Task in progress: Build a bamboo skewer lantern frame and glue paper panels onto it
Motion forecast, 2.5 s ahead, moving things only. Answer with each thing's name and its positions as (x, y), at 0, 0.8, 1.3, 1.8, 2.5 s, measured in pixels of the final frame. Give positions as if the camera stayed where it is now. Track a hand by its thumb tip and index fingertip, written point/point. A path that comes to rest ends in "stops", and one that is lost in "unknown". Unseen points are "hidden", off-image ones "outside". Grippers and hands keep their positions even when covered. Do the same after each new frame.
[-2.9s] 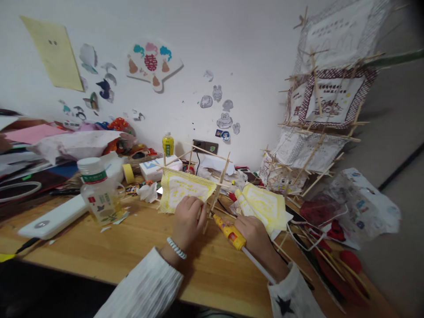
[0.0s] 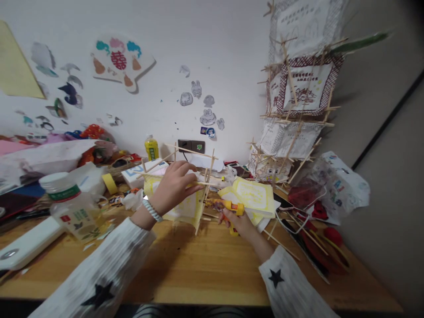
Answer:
yellow hot glue gun: (231, 209) (228, 211) (222, 218) (227, 216) (235, 209)
left hand: (202, 185)/(194, 185) (203, 190)/(195, 185) (204, 188)/(194, 187) (172, 170)/(180, 162) (155, 176)/(154, 169)
right hand: (222, 208)/(220, 221) (218, 215)/(219, 224) (213, 224)/(212, 223) (217, 221)/(221, 229) (228, 209)/(222, 219)

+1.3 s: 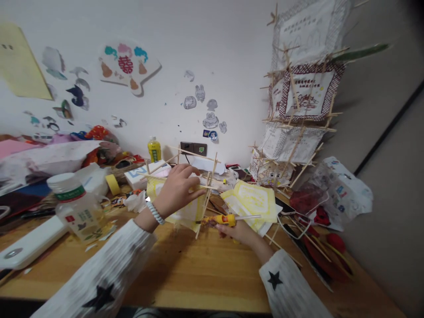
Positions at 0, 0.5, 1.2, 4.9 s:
yellow hot glue gun: (223, 221) (229, 219) (237, 213) hidden
bamboo skewer frame with a yellow panel: (182, 192) (179, 194) (183, 196) (195, 183)
left hand: (207, 191)/(197, 190) (176, 172)/(183, 165) (158, 178)/(157, 171) (188, 218)/(189, 227)
right hand: (215, 227)/(214, 227) (219, 224)/(223, 233) (230, 213)/(224, 223) unknown

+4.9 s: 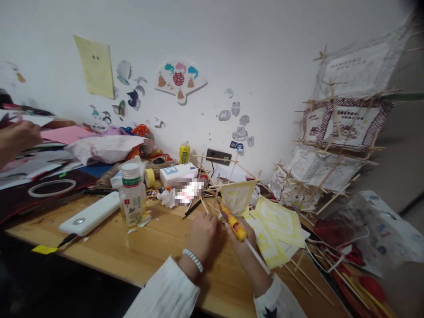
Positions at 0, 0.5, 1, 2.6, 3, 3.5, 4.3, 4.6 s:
yellow hot glue gun: hidden (234, 225) (233, 229) hidden (237, 229) (233, 226) (247, 207) (241, 207)
left hand: (218, 222)/(218, 231) (218, 222)/(216, 230) (210, 217)/(210, 216) (202, 217)/(204, 213) (216, 220)/(211, 218) (212, 216)/(210, 220) stops

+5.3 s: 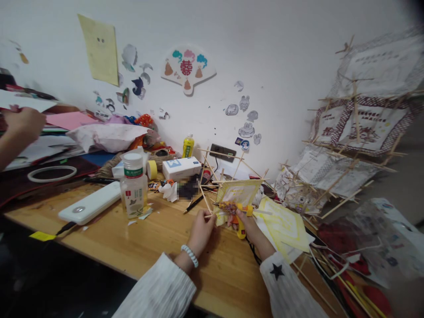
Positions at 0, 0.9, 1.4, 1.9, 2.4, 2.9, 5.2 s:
yellow hot glue gun: (238, 211) (238, 209) (236, 214) (235, 214) (236, 205) (297, 210) (294, 211)
left hand: (218, 213)/(211, 216) (218, 214)/(211, 217) (222, 217)/(212, 217) (221, 219)/(218, 227) (221, 220)/(218, 228) (209, 209)/(203, 218) unknown
right hand: (237, 209)/(230, 222) (236, 207)/(228, 222) (231, 212)/(226, 226) (231, 213)/(226, 226) (234, 203)/(227, 218) (313, 205)/(291, 212) (305, 203)/(291, 205)

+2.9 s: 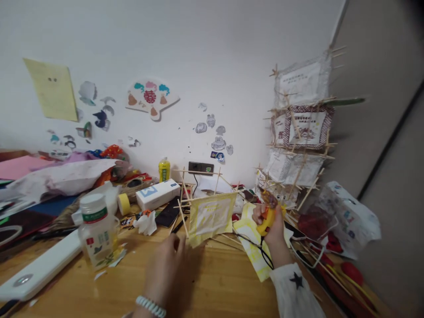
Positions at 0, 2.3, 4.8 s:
yellow hot glue gun: (268, 212) (269, 212) (280, 213)
bamboo skewer frame with a yellow panel: (207, 210) hidden (192, 227)
right hand: (278, 205)/(264, 215) (277, 202)/(267, 207) (290, 203)/(279, 210)

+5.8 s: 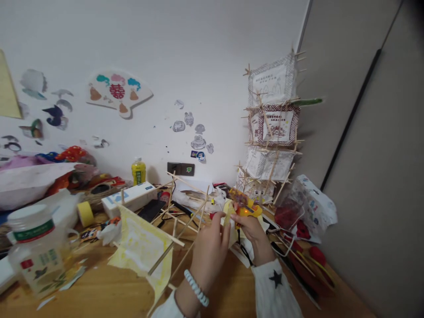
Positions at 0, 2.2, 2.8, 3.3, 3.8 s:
yellow hot glue gun: (244, 204) (256, 203) (256, 204) (256, 205) (241, 218)
bamboo skewer frame with a yellow panel: (161, 236) (167, 219) (169, 217) (189, 220) (187, 216)
yellow patterned paper panel: (229, 213) (232, 231) (234, 232) (227, 235) (199, 251)
left hand: (225, 226)/(226, 218) (134, 229)/(138, 227) (133, 222)/(138, 219) (174, 216)/(180, 213) (183, 278)/(186, 254)
right hand: (232, 215)/(234, 208) (242, 205)/(243, 203) (243, 206)/(245, 203) (238, 206)/(241, 202) (223, 215)/(223, 209)

